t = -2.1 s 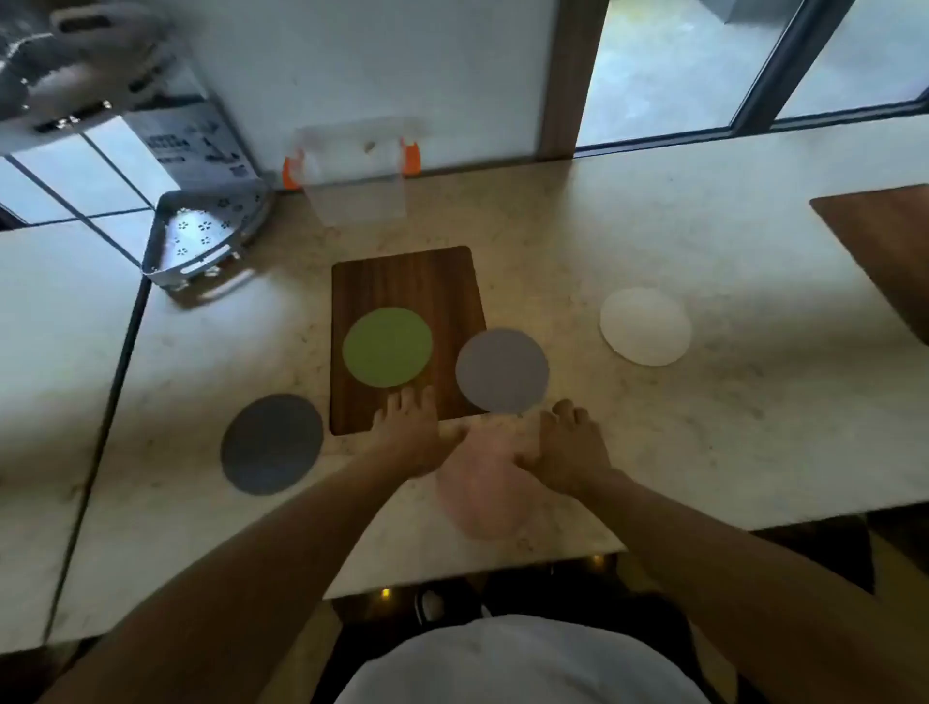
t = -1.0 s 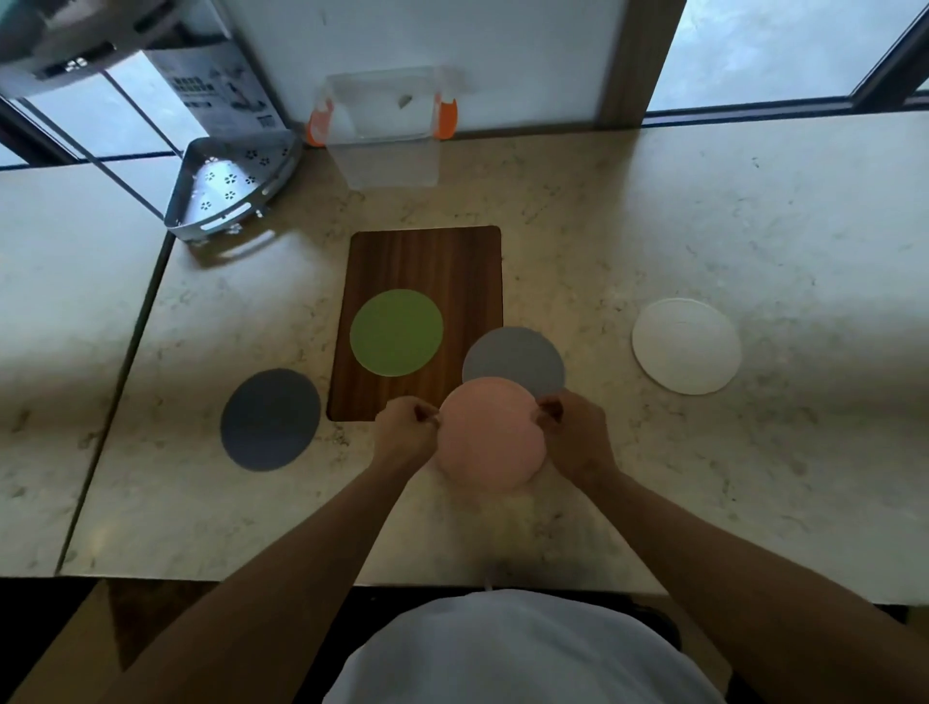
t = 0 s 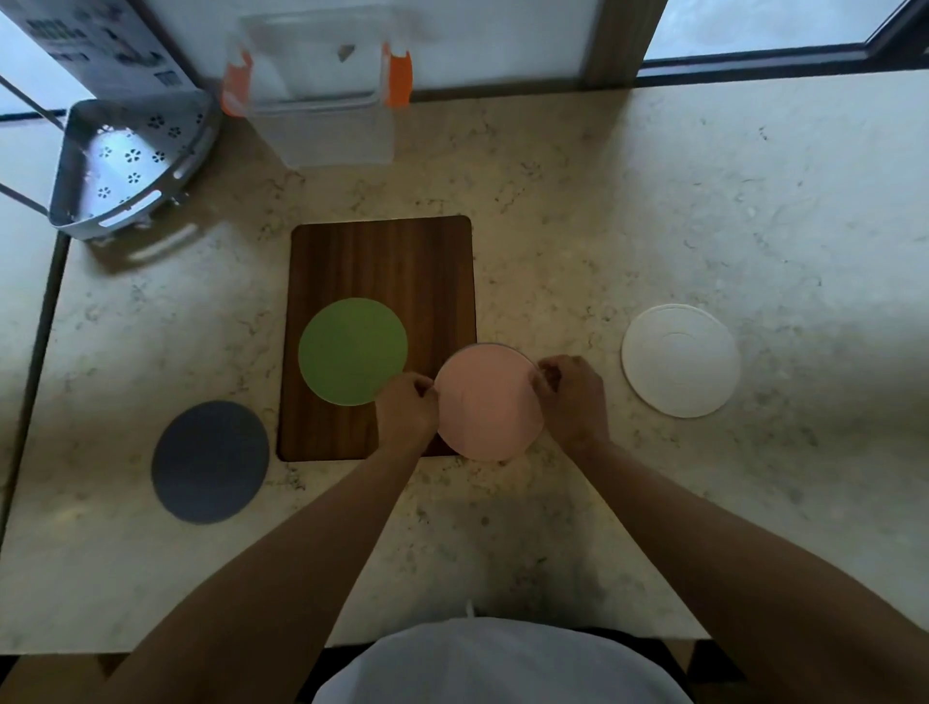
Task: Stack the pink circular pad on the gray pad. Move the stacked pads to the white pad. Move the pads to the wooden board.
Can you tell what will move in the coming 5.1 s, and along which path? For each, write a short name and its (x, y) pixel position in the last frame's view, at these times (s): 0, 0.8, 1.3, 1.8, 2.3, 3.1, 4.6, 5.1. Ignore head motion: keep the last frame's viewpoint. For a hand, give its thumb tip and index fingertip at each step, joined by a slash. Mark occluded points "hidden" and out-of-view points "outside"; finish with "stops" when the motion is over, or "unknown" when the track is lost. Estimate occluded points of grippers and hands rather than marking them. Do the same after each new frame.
pink round pad: (489, 404) (505, 394) (663, 362) (681, 358) (685, 365) (531, 368) (350, 351) (339, 360)
white round pad: (681, 360) (681, 360) (681, 360) (684, 339) (687, 316) hidden hidden hidden
left hand: (433, 388)/(432, 385) (453, 378)/(451, 366) (615, 339)/(614, 327) (631, 335)/(636, 331) (635, 341)/(644, 335) (470, 341)/(471, 334) (295, 346)/(304, 349) (282, 355)/(289, 344)
right hand: (536, 374)/(540, 370) (564, 377)/(565, 369) (728, 357)/(728, 348) (742, 353)/(738, 352) (738, 363)/(736, 362) (586, 347)/(592, 338) (399, 326)/(402, 332) (382, 331)/(388, 336)

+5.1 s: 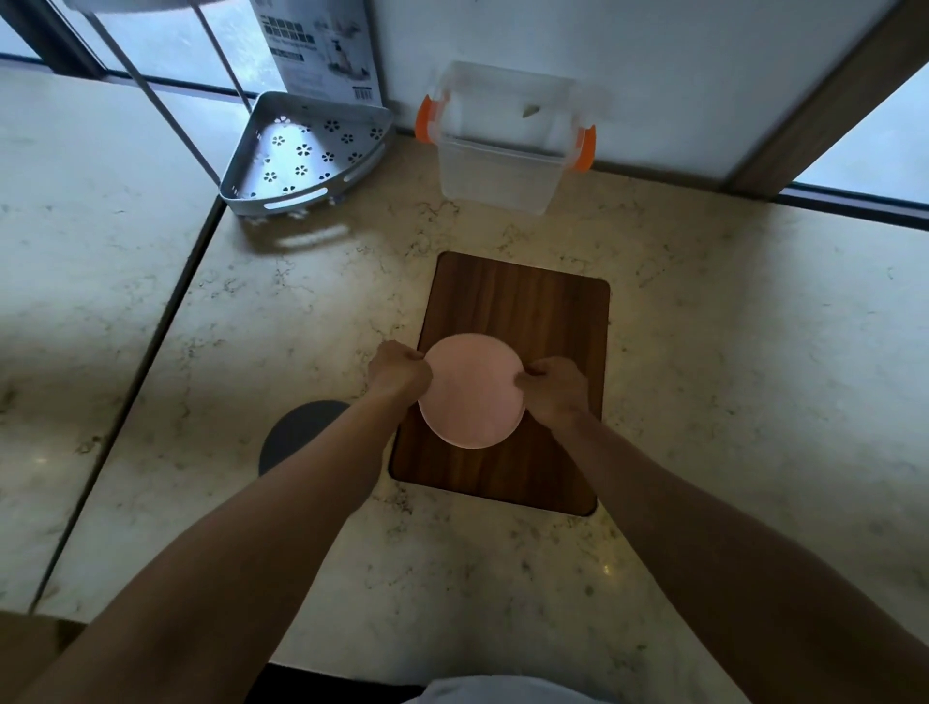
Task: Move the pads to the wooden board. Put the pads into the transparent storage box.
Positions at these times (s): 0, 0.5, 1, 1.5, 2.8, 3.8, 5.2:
pink round pad: (472, 390) (375, 424) (321, 461) (317, 460) (408, 435) (552, 223) (513, 107)
left hand: (419, 372)/(423, 362) (308, 427)/(314, 410) (264, 471)/(263, 450) (256, 469)/(257, 479) (358, 408)/(359, 404) (499, 189)/(495, 193) (470, 82)/(463, 86)
right hand: (522, 372)/(522, 378) (416, 400)/(416, 395) (367, 428)/(368, 418) (369, 433)/(369, 442) (456, 418)/(458, 411) (610, 210)/(614, 211) (559, 100)/(565, 99)

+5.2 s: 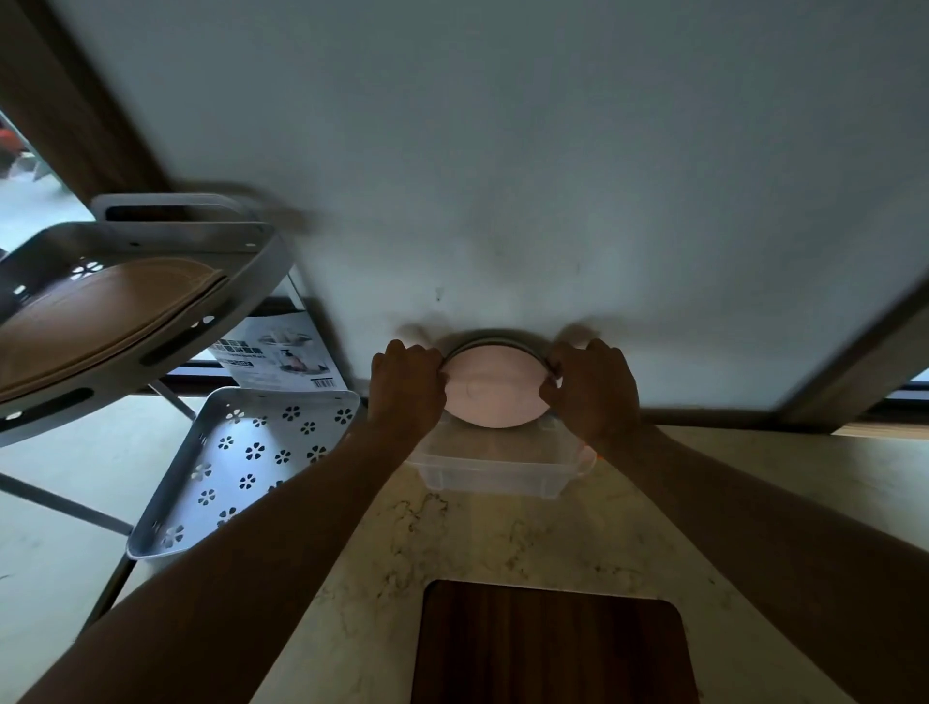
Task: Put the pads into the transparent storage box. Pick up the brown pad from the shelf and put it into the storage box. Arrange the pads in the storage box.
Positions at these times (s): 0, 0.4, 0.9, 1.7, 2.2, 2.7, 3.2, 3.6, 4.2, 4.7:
pink round pad: (495, 385) (497, 383) (485, 388) (470, 406) (470, 406) (470, 406) (470, 406) (470, 406) hidden hidden
stack of brown lettered pads: (99, 316) (99, 316) (99, 316) (99, 316) (100, 316) (117, 314) (121, 287) (144, 260) (457, 468) (482, 352)
left hand: (440, 366)/(434, 367) (444, 357)/(434, 354) (415, 368)/(400, 353) outside (47, 402)/(51, 361) (20, 389)/(50, 369) outside outside (349, 459)/(342, 432) (419, 291)/(421, 297)
right hand: (549, 375)/(557, 369) (552, 364)/(566, 371) (505, 392)/(512, 363) (114, 428)/(176, 423) (60, 316)/(132, 380) (102, 320)/(139, 365) (1, 267)/(7, 296) outside (491, 427)/(535, 452) (544, 288)/(550, 278)

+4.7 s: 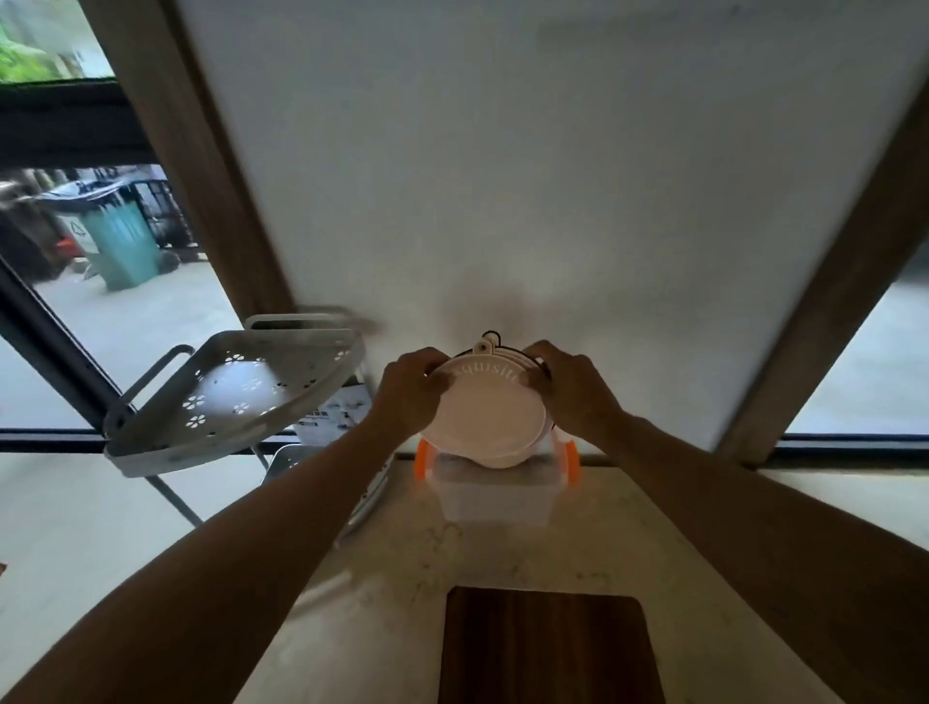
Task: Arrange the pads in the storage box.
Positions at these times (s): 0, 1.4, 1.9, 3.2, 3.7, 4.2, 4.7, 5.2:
stack of brown lettered pads: (486, 408) (498, 442) (500, 459) (495, 438) (498, 437) (498, 436) (496, 451) (498, 442)
left hand: (449, 369)/(450, 373) (459, 417)/(465, 410) (464, 444)/(476, 441) (468, 415)/(467, 410) (469, 421)/(468, 409) (466, 419)/(466, 410) (463, 427)/(470, 413) (465, 423)/(473, 403)
right hand: (521, 366)/(525, 360) (526, 417)/(529, 406) (520, 433)/(524, 407) (500, 407)/(509, 406) (516, 418)/(519, 397) (523, 422)/(527, 414) (518, 428)/(514, 411) (523, 424)/(519, 399)

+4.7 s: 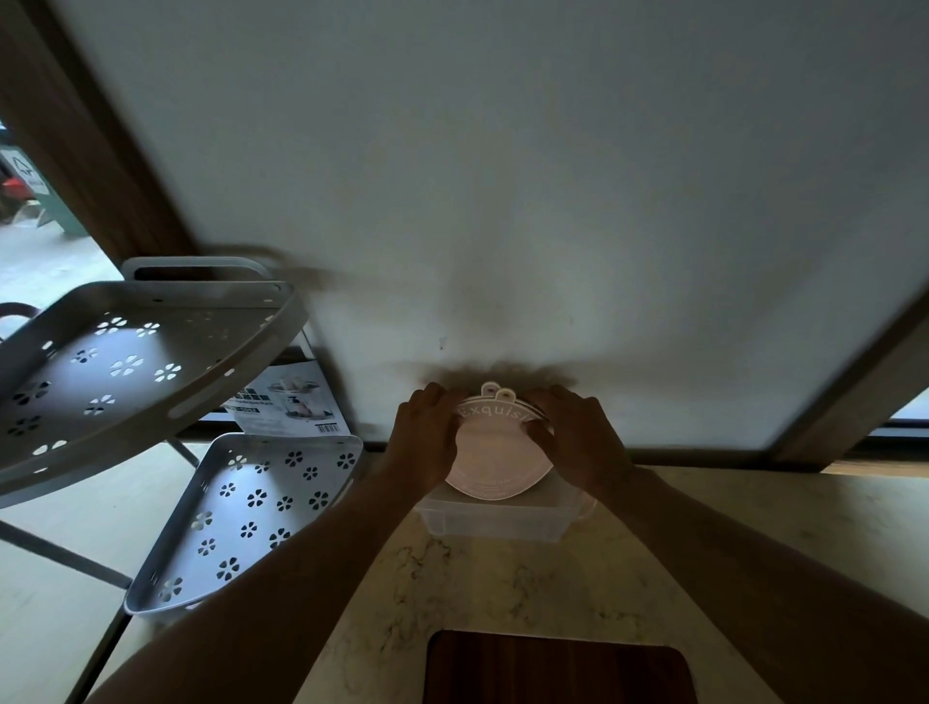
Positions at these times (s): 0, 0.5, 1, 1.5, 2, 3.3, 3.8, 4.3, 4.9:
right hand: (527, 421)/(522, 397) (533, 414)/(528, 381) (484, 386)/(504, 386) (480, 369)/(497, 377) (487, 387)/(506, 374) (538, 422)/(543, 408) (533, 420)/(538, 402) (536, 420)/(541, 404) (533, 419)/(538, 396)

